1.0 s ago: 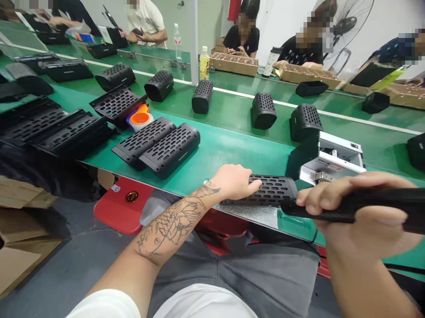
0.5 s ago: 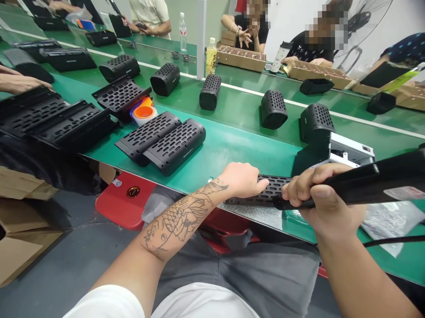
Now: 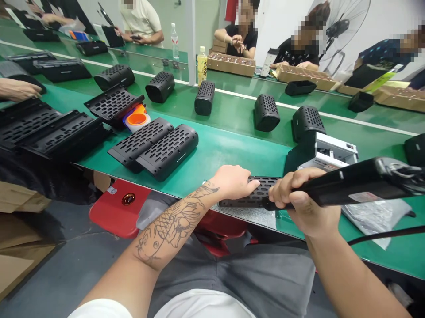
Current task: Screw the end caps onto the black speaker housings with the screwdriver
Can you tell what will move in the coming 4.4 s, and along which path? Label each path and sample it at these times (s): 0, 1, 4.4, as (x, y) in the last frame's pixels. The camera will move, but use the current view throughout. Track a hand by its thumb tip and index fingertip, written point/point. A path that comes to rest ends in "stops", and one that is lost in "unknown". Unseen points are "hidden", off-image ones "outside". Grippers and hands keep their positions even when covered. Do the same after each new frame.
black electric screwdriver: (349, 185) (329, 213) hidden
black perforated speaker housing: (256, 192) (255, 194) (277, 120)
black perforated speaker housing: (266, 112) (266, 112) (272, 202)
left hand: (259, 182)/(245, 184) (258, 187)/(251, 179) (219, 215)/(244, 210)
right hand: (292, 199)/(293, 192) (413, 232)/(333, 189) unknown

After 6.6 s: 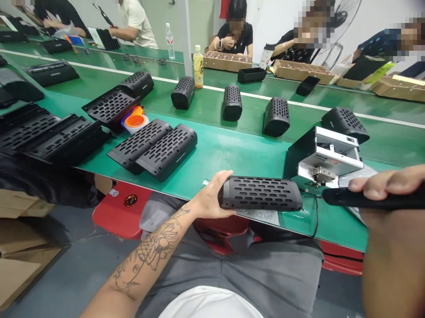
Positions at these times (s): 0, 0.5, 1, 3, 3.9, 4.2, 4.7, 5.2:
black electric screwdriver: hidden (339, 196) (313, 194) hidden (297, 197) (324, 199) (411, 160) (402, 212)
left hand: (233, 213)/(232, 171) (235, 213)/(236, 173) (236, 212)/(237, 176) (243, 214)/(242, 175) (245, 214)/(241, 177) (247, 214)/(232, 180) (264, 221)/(296, 216) (258, 208)/(262, 172)

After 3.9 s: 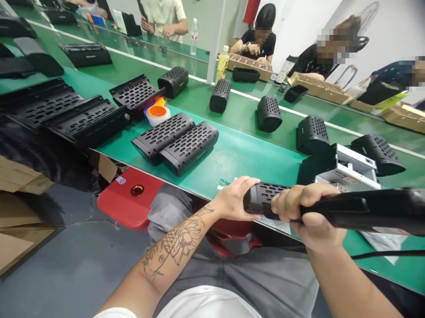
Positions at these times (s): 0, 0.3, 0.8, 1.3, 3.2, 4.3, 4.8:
black electric screwdriver: (355, 209) (390, 215) outside outside hidden (398, 204) (400, 191)
left hand: (260, 219)/(261, 182) (261, 219)/(252, 184) (279, 228)/(313, 227) (272, 214)/(279, 180) (277, 182)/(265, 181) (277, 183)/(267, 187) (272, 182)/(267, 185)
right hand: (309, 215)/(304, 204) (346, 231)/(321, 208) (398, 173)/(396, 180) outside unknown

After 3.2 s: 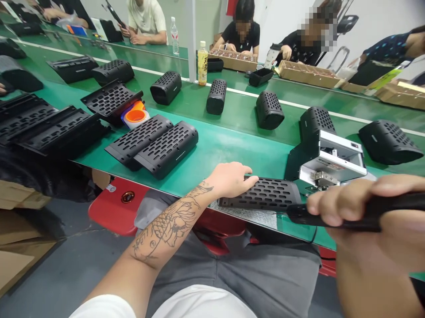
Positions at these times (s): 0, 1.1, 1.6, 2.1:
black electric screwdriver: hidden (362, 193) (387, 176) hidden
left hand: (259, 177)/(251, 177) (259, 178)/(252, 183) (254, 177)/(252, 180) (245, 184)/(248, 178)

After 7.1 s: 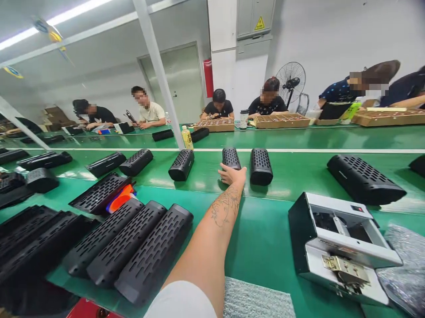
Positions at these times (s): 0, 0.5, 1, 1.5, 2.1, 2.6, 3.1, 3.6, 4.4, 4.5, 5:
black perforated speaker housing: (231, 163) (221, 209) outside outside outside outside outside outside outside outside outside
left hand: (244, 168)/(222, 165) (214, 232)/(196, 207) outside/(216, 275) outside/(215, 281) outside/(215, 281) outside/(216, 283) outside/(218, 285) outside/(219, 285) outside/(222, 285) outside/(221, 286) outside/(223, 290)

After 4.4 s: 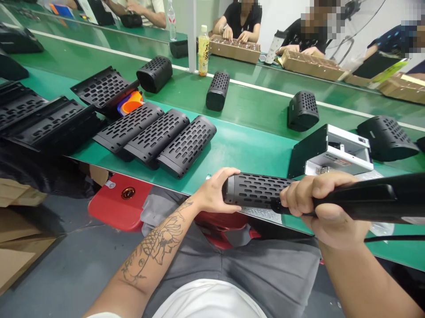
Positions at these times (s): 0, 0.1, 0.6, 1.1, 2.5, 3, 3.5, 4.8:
black electric screwdriver: (359, 199) (370, 200) (420, 167) (357, 221) (349, 201) (417, 165) outside (408, 205)
black perforated speaker housing: (260, 191) (262, 192) (269, 192) (267, 191) (258, 188) (269, 196) (269, 190) (267, 191)
left hand: (239, 210)/(241, 173) (239, 209)/(240, 173) (242, 210)/(242, 175) (247, 213)/(244, 174) (248, 212)/(236, 180) (259, 213)/(287, 198) (257, 205)/(268, 172) (260, 206)/(266, 172)
right hand: (326, 210)/(319, 197) (320, 212)/(315, 200) (396, 144)/(393, 158) (377, 230)/(348, 201) (297, 222)/(284, 201) (395, 148)/(391, 156) outside/(421, 204) (391, 208)/(375, 197)

